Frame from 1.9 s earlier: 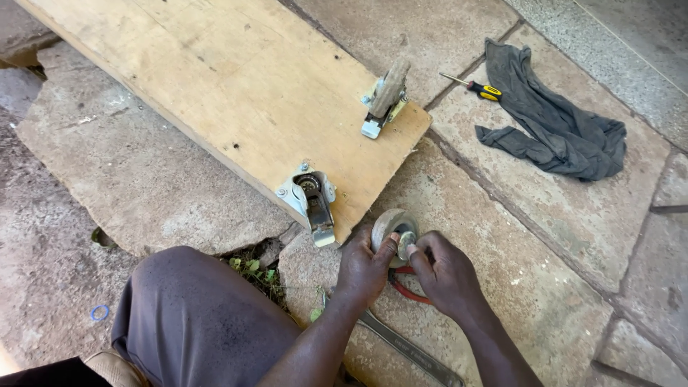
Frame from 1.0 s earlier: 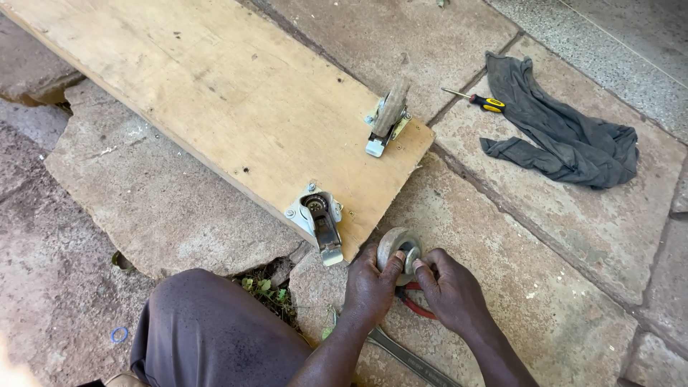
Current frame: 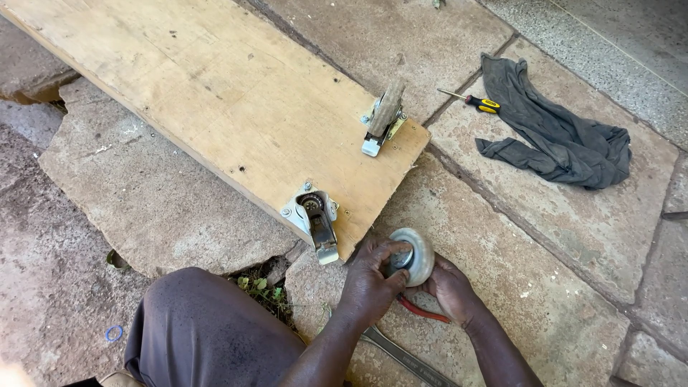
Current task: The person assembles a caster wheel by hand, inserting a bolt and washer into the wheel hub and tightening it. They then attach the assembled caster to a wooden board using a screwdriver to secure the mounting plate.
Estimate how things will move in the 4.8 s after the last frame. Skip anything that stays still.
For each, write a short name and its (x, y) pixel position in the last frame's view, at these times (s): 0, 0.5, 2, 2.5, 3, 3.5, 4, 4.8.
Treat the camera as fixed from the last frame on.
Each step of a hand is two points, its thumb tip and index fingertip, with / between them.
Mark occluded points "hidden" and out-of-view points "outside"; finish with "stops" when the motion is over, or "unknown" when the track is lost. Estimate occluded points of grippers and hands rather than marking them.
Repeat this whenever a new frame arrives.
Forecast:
metal swivel caster bracket without wheel: (316, 217) (316, 217) (316, 217) (316, 217) (316, 217) (316, 217) (317, 218) (303, 204)
left hand: (406, 276)/(411, 250) (402, 268)/(398, 242) (403, 282)/(406, 251) (393, 276)/(384, 248) (331, 290)/(329, 279) (319, 242)/(307, 215) (317, 220)/(300, 198) (286, 173)/(273, 174)
right hand: (419, 266)/(407, 257) (418, 265)/(405, 256) (427, 258)/(429, 257) (412, 292)/(422, 289) (415, 289)/(420, 282) stops

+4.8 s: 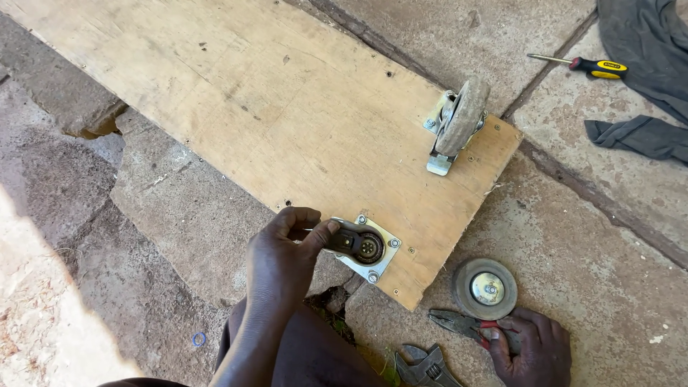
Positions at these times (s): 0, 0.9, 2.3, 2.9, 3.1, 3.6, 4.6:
metal swivel caster bracket without wheel: (357, 243) (360, 237) (358, 238) (360, 237) (358, 236) (353, 252) (380, 258)
left hand: (333, 224)/(319, 222) (343, 198)/(341, 194) (342, 187)/(328, 197) (334, 186)/(329, 198) (333, 189)/(335, 199) (309, 268)/(304, 279) (347, 281)/(346, 225)
right hand: (496, 330)/(507, 321) (495, 332)/(504, 322) (493, 331)/(501, 320) (494, 332)/(503, 319) (495, 333)/(501, 321) (492, 330)/(503, 322) (481, 309)/(473, 296)

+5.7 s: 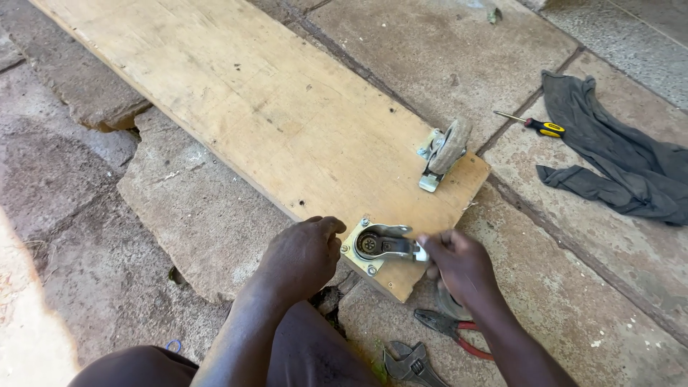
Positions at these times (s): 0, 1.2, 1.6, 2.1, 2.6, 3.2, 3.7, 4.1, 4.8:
metal swivel caster bracket without wheel: (384, 245) (377, 234) (380, 238) (372, 260) stops
long wooden board: (296, 120) (278, 123) (277, 125) (278, 128) (281, 126) (271, 138) (273, 144) stops
left hand: (335, 236)/(343, 231) (335, 247)/(337, 239) (332, 246)/(333, 236) (335, 253)/(342, 237) (333, 252)/(339, 242) (324, 259)/(337, 240) (329, 259)/(344, 248) (330, 253)/(341, 252) (333, 258)/(342, 256)
right hand: (423, 240)/(428, 252) (403, 196)/(407, 210) (408, 208)/(414, 225) (442, 217)/(447, 236) (416, 224)/(411, 226) (449, 124)/(458, 112) (439, 224)/(439, 218) (436, 185)/(432, 192) (434, 178)/(440, 183)

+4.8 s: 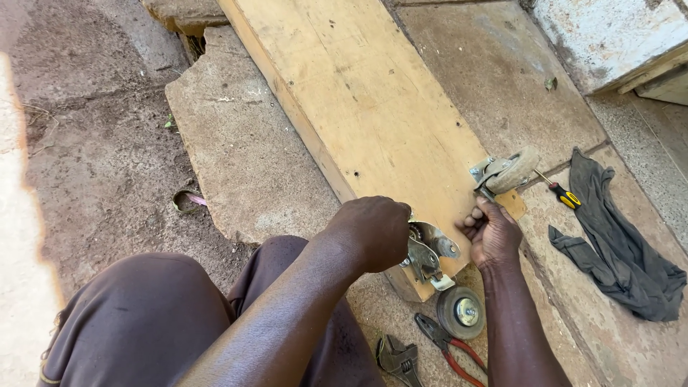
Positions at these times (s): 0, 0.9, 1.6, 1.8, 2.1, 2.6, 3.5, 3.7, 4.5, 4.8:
complete swivel caster with grey wheel and brake: (505, 174) (509, 177) (512, 177) (510, 183) (507, 182) (507, 188) (505, 185) (503, 180) (496, 186) (499, 188)
left hand: (392, 234)/(394, 236) (389, 231)/(397, 234) (386, 232)/(393, 235) (389, 232)/(394, 236) (388, 234)/(393, 241) (384, 237)/(390, 240) (385, 234)/(385, 244) (386, 234)/(396, 230) (386, 234)/(390, 241) (387, 238)/(387, 250)
right hand: (478, 200)/(481, 206) (533, 154)/(543, 144) (543, 155)/(549, 153) (531, 156)/(545, 156) (529, 171)/(552, 160) (542, 162)/(544, 172) (518, 177)/(548, 168) (535, 134)/(549, 160) (531, 161)/(543, 164) (537, 165)/(545, 165)

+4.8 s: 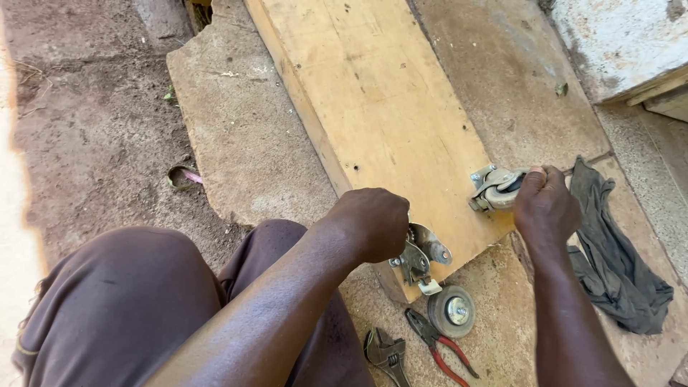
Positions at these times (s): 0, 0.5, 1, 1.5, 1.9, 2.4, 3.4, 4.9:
metal swivel caster bracket without wheel: (419, 255) (419, 255) (419, 255) (419, 255) (419, 255) (419, 255) (419, 255) (477, 258)
complete swivel caster with grey wheel and brake: (500, 188) (510, 191) (506, 189) (500, 190) (501, 191) (506, 191) (506, 191) (525, 190)
long wooden board: (369, 103) (366, 104) (366, 105) (363, 105) (363, 106) (365, 105) (364, 108) (414, 100)
left hand: (385, 230)/(384, 243) (387, 230)/(384, 238) (389, 229)/(387, 240) (392, 231)/(390, 237) (389, 228)/(384, 242) (387, 232)/(384, 245) (387, 233)/(384, 244) (396, 236)/(393, 231)
right hand: (541, 168)/(548, 168) (547, 166)/(541, 163) (543, 165)/(537, 163) (526, 163)/(521, 165) (531, 167)/(535, 160) (546, 171)/(539, 163) (546, 170)/(535, 162) (422, 281)/(408, 298)

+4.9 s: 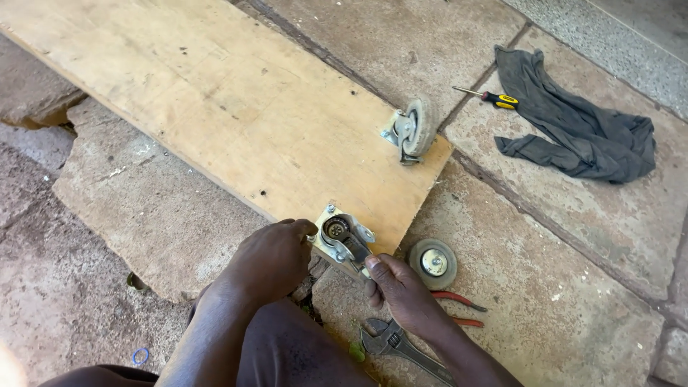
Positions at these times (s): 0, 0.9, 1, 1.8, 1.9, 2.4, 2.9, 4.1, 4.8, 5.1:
metal swivel caster bracket without wheel: (346, 240) (347, 239) (348, 240) (344, 239) (347, 239) (343, 241) (348, 227) (344, 218) stops
left hand: (311, 241)/(315, 233) (354, 236)/(320, 253) (350, 238)/(319, 255) (352, 260)/(329, 219) (352, 256)/(328, 225) (347, 272)/(329, 216) (323, 246)/(330, 239) (299, 245)/(307, 237) (340, 257)/(339, 261) (335, 252)/(335, 262)
right hand: (369, 262)/(365, 284) (378, 271)/(382, 297) (383, 260)/(387, 282) (367, 271)/(367, 263) (368, 271)/(367, 264) (352, 294)/(366, 258) (393, 230)/(397, 227) (330, 260)/(339, 254) (398, 333)/(403, 335) (406, 375)/(414, 337)

